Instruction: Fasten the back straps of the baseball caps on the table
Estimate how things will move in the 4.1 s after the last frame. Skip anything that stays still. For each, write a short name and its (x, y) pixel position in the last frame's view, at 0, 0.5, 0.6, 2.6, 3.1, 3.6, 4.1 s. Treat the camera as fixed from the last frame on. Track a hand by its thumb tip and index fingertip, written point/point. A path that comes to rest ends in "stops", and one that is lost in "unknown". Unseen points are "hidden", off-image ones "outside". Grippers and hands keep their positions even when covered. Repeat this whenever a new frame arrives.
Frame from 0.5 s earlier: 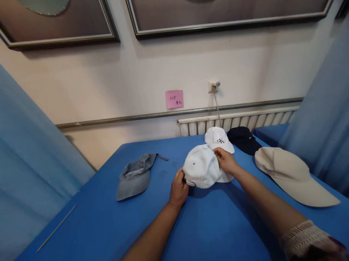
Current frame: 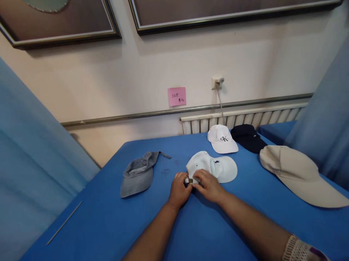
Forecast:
pale blue baseball cap: (210, 167) (211, 167) (210, 167) (211, 168) (207, 173) (196, 162) (188, 178)
left hand: (190, 182)/(191, 181) (194, 185)/(193, 182) (194, 183)/(191, 182) (169, 171)/(167, 168) (170, 173)/(166, 164) (183, 175)/(185, 174) (176, 173)/(177, 170)
right hand: (195, 185)/(192, 180) (200, 185)/(199, 185) (199, 184)/(198, 184) (198, 188)/(196, 183) (226, 160)/(227, 162) (215, 164)/(210, 159) (204, 176)/(199, 173)

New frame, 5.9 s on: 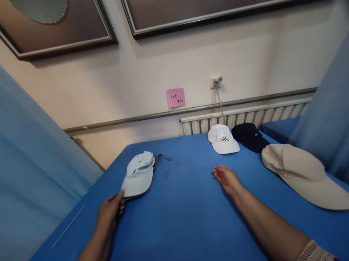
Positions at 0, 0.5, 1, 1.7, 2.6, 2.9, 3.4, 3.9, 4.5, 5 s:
white CK baseball cap: (222, 138) (223, 137) (198, 151) (206, 171) (209, 168) (209, 168) (208, 168) (206, 172) (195, 165) (202, 158)
right hand: (216, 169)/(219, 166) (225, 148)/(229, 148) (225, 158)/(226, 155) (212, 177)/(206, 174) (201, 188)/(197, 184) (197, 196)/(195, 187) (200, 192)/(198, 188) (226, 161)/(227, 158) (220, 164)/(218, 161) (201, 177)/(199, 173)

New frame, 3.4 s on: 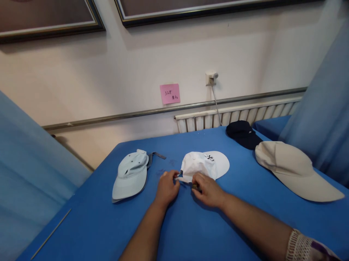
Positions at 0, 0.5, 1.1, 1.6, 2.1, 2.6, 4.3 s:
white CK baseball cap: (204, 166) (201, 170) (191, 164) (198, 157) (146, 145) (130, 172) (128, 173)
beige baseball cap: (293, 168) (293, 168) (293, 168) (293, 168) (293, 168) (293, 168) (203, 176)
left hand: (177, 182)/(180, 175) (185, 180)/(184, 174) (164, 171)/(160, 163) (191, 177)/(192, 174) (135, 169)/(134, 167) (113, 195)/(111, 193) (184, 174)/(186, 171)
right hand: (196, 191)/(193, 187) (220, 159)/(222, 156) (215, 162)/(213, 159) (197, 176)/(194, 172) (193, 186)/(194, 188) (193, 187)/(194, 188) (212, 156)/(209, 161)

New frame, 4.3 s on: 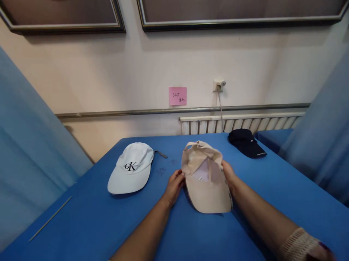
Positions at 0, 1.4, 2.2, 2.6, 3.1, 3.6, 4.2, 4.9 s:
beige baseball cap: (205, 176) (221, 194) (218, 189) stops
left hand: (186, 173)/(187, 171) (200, 182)/(202, 174) (196, 177)/(195, 173) (196, 178)/(196, 173) (199, 180)/(200, 174) (199, 179)/(196, 180) (192, 176)/(190, 174) (194, 175)/(193, 176)
right hand: (214, 158)/(211, 163) (217, 160)/(214, 157) (203, 176)/(196, 169) (200, 178)/(195, 171) (204, 178)/(198, 176) (203, 179)/(195, 172) (199, 179)/(194, 172) (197, 180)/(193, 170)

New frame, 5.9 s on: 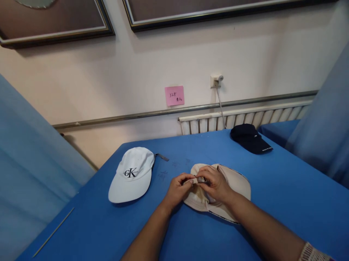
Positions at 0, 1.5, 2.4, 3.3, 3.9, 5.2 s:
beige baseball cap: (217, 192) (193, 190) (190, 167) (195, 171) (188, 173) (131, 168)
left hand: (194, 182)/(197, 180) (167, 173)/(170, 167) (189, 177)/(189, 171) (175, 172)/(176, 167) (164, 172)/(166, 171) (203, 182)/(202, 176)
right hand: (200, 183)/(197, 179) (220, 194)/(219, 194) (202, 185)/(192, 180) (228, 157)/(226, 155) (219, 164)/(217, 164) unknown

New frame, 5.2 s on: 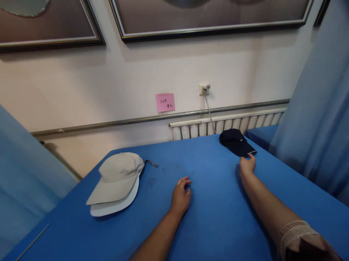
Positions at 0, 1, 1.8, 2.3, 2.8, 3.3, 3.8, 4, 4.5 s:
left hand: (191, 188)/(191, 182) (166, 177)/(169, 175) (174, 182)/(172, 175) (187, 191)/(187, 190) (184, 184)/(183, 184) (190, 192)/(188, 184) (181, 181)/(183, 181) (183, 186)/(184, 182) (184, 188)/(186, 186)

